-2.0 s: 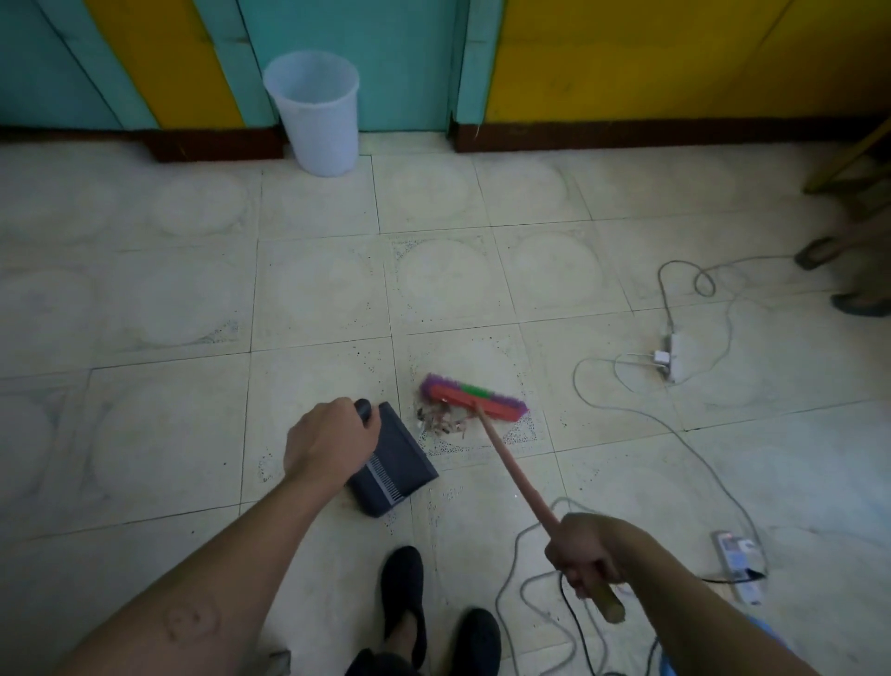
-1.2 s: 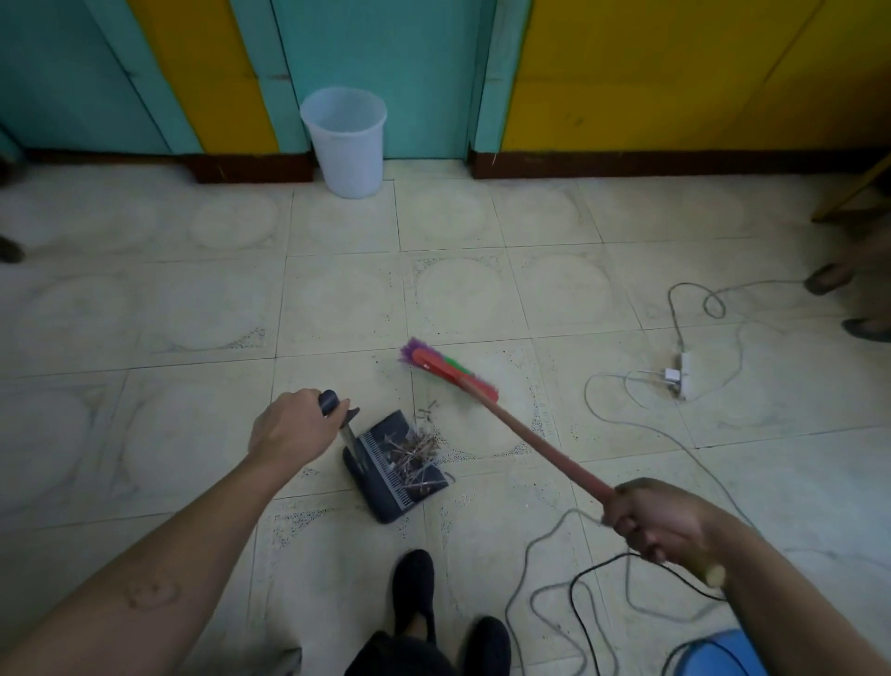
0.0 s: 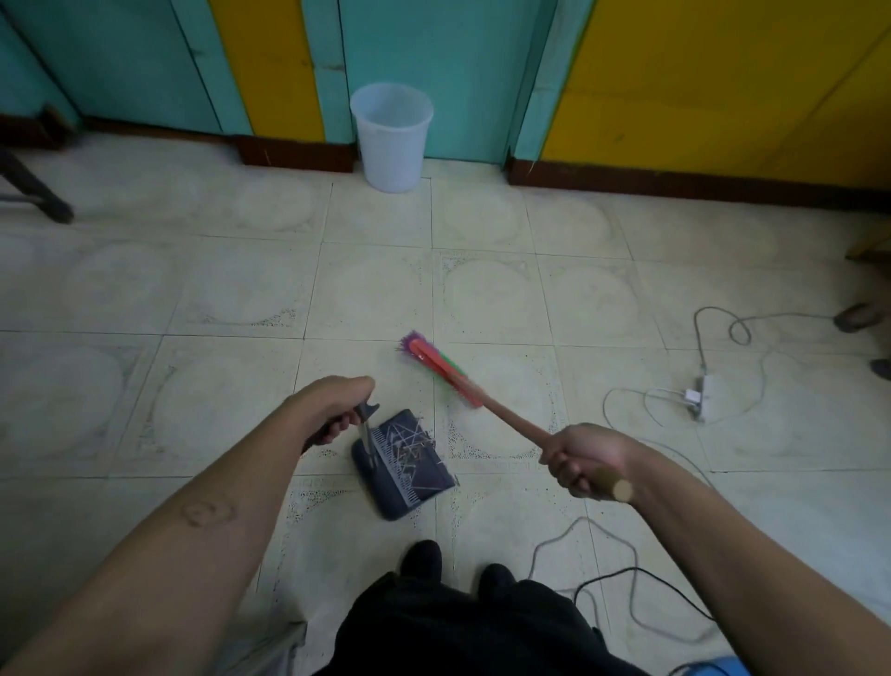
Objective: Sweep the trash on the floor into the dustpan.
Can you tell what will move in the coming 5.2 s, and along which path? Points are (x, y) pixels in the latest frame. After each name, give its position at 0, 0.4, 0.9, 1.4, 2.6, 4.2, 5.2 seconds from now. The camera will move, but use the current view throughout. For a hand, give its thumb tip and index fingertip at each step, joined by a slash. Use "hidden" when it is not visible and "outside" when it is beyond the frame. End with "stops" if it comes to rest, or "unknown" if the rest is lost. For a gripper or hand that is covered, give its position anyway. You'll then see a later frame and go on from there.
red broom with wooden handle: (471, 392) (519, 386) (527, 364) (425, 354) (397, 338) (500, 400) (483, 337)
dark gray long-handled dustpan: (398, 464) (416, 454) (420, 400) (335, 359) (255, 455) (511, 521) (491, 495)
pile of small sticks and scraps: (414, 449) (426, 443) (421, 385) (332, 346) (246, 453) (507, 520) (484, 493)
left hand: (364, 394)/(359, 418) (287, 431)/(284, 469) (303, 490)/(323, 528) (240, 515)/(265, 544) (122, 449)/(128, 502) (386, 550)/(408, 603) (412, 522)/(432, 580)
right hand: (544, 463)/(557, 455) (574, 435)/(577, 428) (561, 402)/(563, 398) (486, 385)/(482, 378) (467, 392)/(470, 385) (619, 333)/(618, 319) (574, 385)/(591, 390)

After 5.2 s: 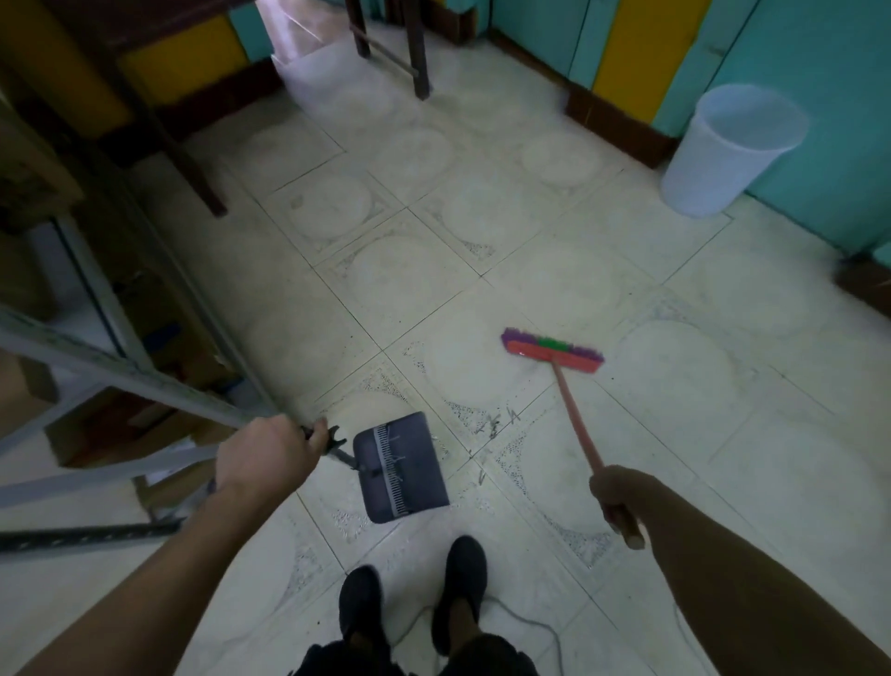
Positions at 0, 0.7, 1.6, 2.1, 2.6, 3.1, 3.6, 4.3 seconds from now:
red broom with wooden handle: (557, 367) (523, 439) (519, 449) (423, 512) (465, 531) (509, 552) (556, 574) (345, 556)
dark gray long-handled dustpan: (395, 467) (356, 487) (365, 480) (287, 513) (312, 523) (338, 533) (364, 543) (334, 553)
pile of small sticks and scraps: (393, 460) (354, 482) (364, 475) (287, 508) (314, 517) (340, 526) (368, 536) hidden
left hand: (322, 417)/(290, 461) (330, 403)/(302, 436) (322, 399)/(300, 431) (267, 426)/(239, 450) unknown
right hand: (601, 492)/(612, 513) (680, 613)/(697, 652) outside outside unknown

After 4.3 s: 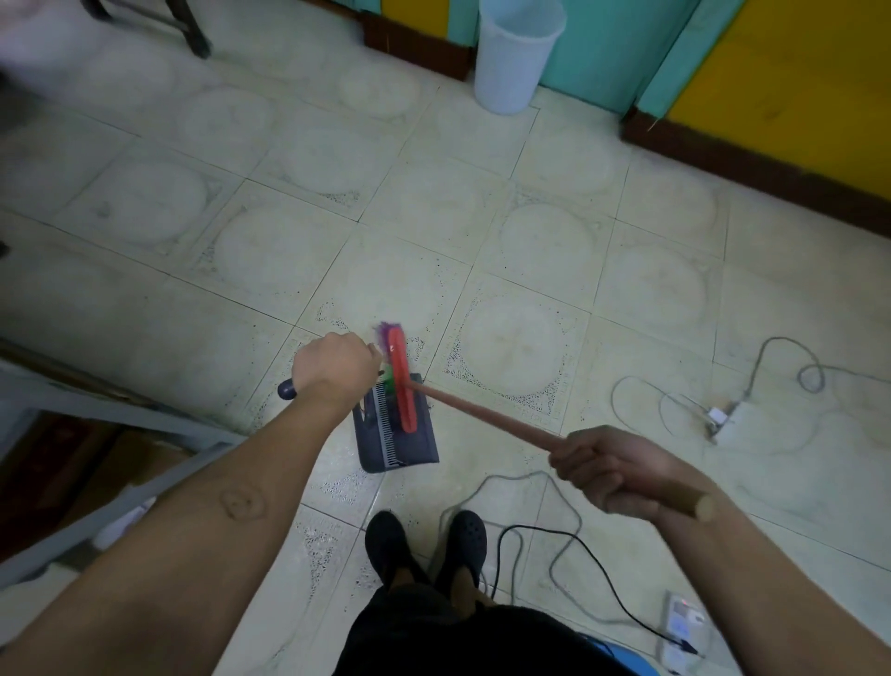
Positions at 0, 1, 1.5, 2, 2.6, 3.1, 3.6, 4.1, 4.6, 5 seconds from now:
red broom with wooden handle: (416, 387) (440, 458) (446, 413) (475, 390) (427, 399) (449, 392) (472, 384) (610, 314) (627, 280) (674, 268)
dark gray long-handled dustpan: (388, 425) (364, 453) (348, 464) (323, 358) (304, 369) (259, 422) (329, 424) (475, 396) (553, 370) (525, 339)
pile of small sticks and scraps: hidden (362, 442) (346, 452) (315, 346) (292, 362) (250, 413) (318, 413) (468, 386) (548, 358) (522, 327)
left hand: (362, 339)/(344, 365) (324, 355)/(307, 380) (261, 380)/(240, 431) (191, 422)/(206, 455) (211, 418)/(228, 451) (123, 336)/(102, 411) (186, 363)/(166, 444) (345, 353)/(327, 408) (454, 295)/(428, 343) (501, 290)/(467, 307)
right hand: (549, 461)/(583, 450) (516, 576)/(517, 580) (585, 505)/(603, 487) (547, 457)/(556, 448) (528, 468)/(527, 454) unknown

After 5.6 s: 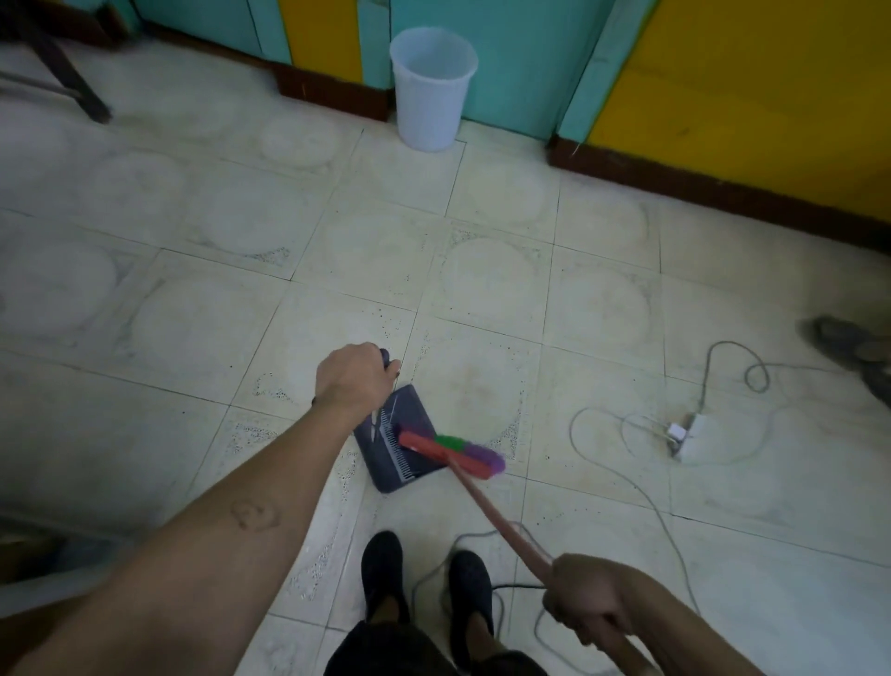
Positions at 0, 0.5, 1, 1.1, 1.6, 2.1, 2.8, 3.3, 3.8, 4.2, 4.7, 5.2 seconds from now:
red broom with wooden handle: (455, 464) (515, 422) (525, 451) (519, 464) (590, 504) (793, 666) (555, 531) (636, 515) (571, 422) (527, 373) (557, 235) (487, 220)
dark gray long-handled dustpan: (393, 439) (384, 450) (304, 499) (293, 506) (370, 544) (535, 552) (519, 523) (483, 497) (444, 441) (415, 370) (447, 302) (441, 319)
pile of small sticks and scraps: (390, 425) (381, 437) (302, 483) (291, 491) (370, 528) (544, 537) (512, 506) (490, 485) (443, 429) (411, 358) (442, 294) (436, 312)
left hand: (391, 354)/(374, 377) (344, 388)/(322, 414) (228, 415)/(193, 447) (211, 430)/(173, 465) (281, 482)/(246, 530) (509, 480)/(470, 491) (523, 447)/(488, 460) (455, 425)/(421, 444) (382, 366)/(352, 399) (359, 328)/(333, 364) (393, 270)/(383, 301) (356, 311)/(351, 333)
right hand: (559, 606)/(559, 611) (637, 575)/(652, 565) (592, 550)/(604, 547) (588, 557)/(603, 555) (675, 610)/(694, 614) outside outside/(611, 625) outside (610, 545)/(618, 547) (569, 475)/(573, 475) (569, 307)/(567, 307) (501, 302)/(498, 305)

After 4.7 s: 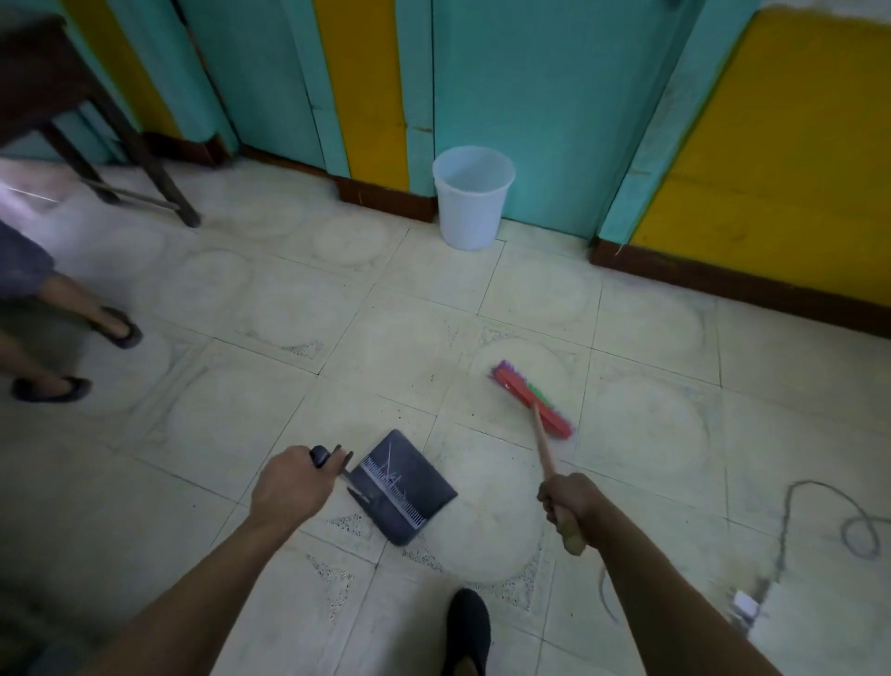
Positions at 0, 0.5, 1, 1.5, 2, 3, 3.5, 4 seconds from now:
red broom with wooden handle: (536, 410) (477, 367) (442, 470) (444, 524) (460, 570) (562, 580) (629, 587) outside
dark gray long-handled dustpan: (397, 488) (401, 494) (351, 563) (286, 643) (294, 660) outside (419, 635) (658, 545)
pile of small sticks and scraps: (393, 478) (396, 485) (345, 550) (282, 624) (292, 645) outside (419, 617) (664, 535)
left hand: (340, 449)/(320, 488) (295, 492)/(289, 514) (240, 529)/(230, 560) (239, 573)/(212, 609) (262, 577)/(244, 611) (237, 598)/(215, 634) (349, 579)/(312, 623) (579, 500)/(550, 517)
right hand: (546, 501)/(542, 503) (482, 465)/(482, 466) (550, 585)/(562, 565) outside outside unknown

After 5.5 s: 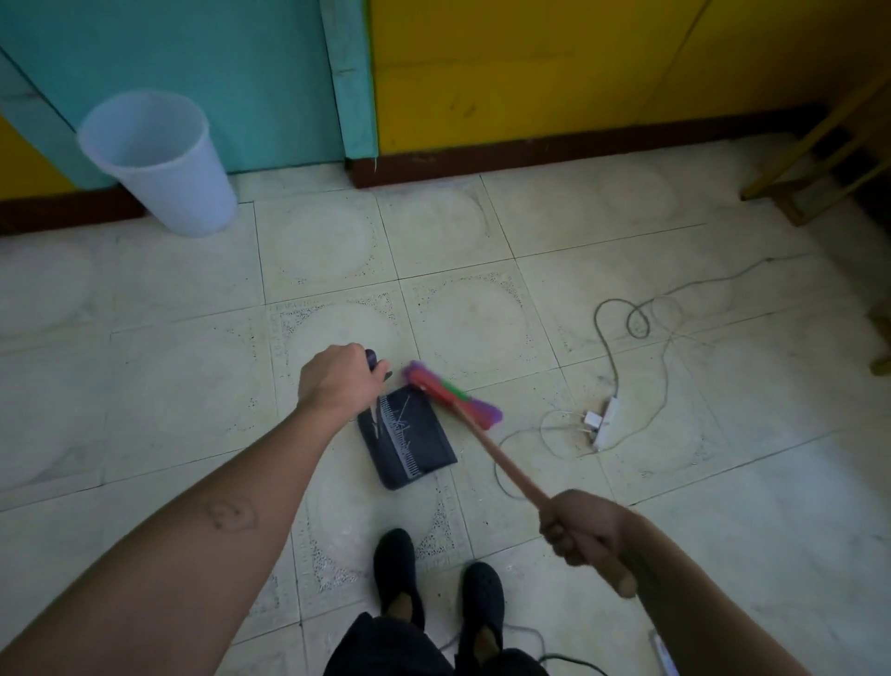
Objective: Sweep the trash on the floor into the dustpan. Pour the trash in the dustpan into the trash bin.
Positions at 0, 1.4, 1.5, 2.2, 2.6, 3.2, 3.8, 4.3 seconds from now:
red broom with wooden handle: (461, 408) (484, 215) (501, 204) (315, 107) (211, 66) (181, 20) outside outside
dark gray long-handled dustpan: (402, 438) (399, 265) (396, 255) (203, 50) outside outside outside outside
pile of small sticks and scraps: (404, 426) (392, 255) (389, 246) (181, 41) outside outside outside hidden
left hand: (381, 356)/(363, 379) (261, 263)/(267, 305) (256, 250)/(266, 292) outside/(29, 180) outside outside (38, 109)/(22, 82) (31, 119)/(35, 105)
right hand: (544, 533)/(549, 529) (537, 266)/(545, 255) (535, 251)/(541, 242) (363, 99)/(358, 96) (249, 48)/(243, 35) (217, 9)/outside outside outside

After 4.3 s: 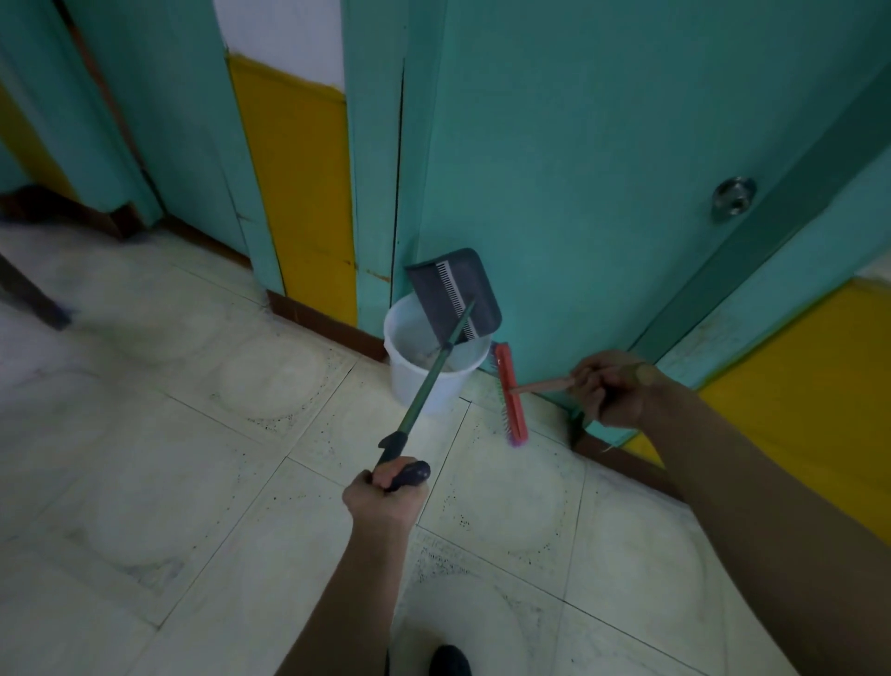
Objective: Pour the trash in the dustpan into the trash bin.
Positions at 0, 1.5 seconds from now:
red broom with wooden handle: (518, 390) (600, 450)
dark gray long-handled dustpan: (457, 298) (578, 353)
left hand: (388, 473)/(399, 443) (442, 293)/(428, 316)
right hand: (572, 377)/(576, 372) (706, 427)/(710, 429)

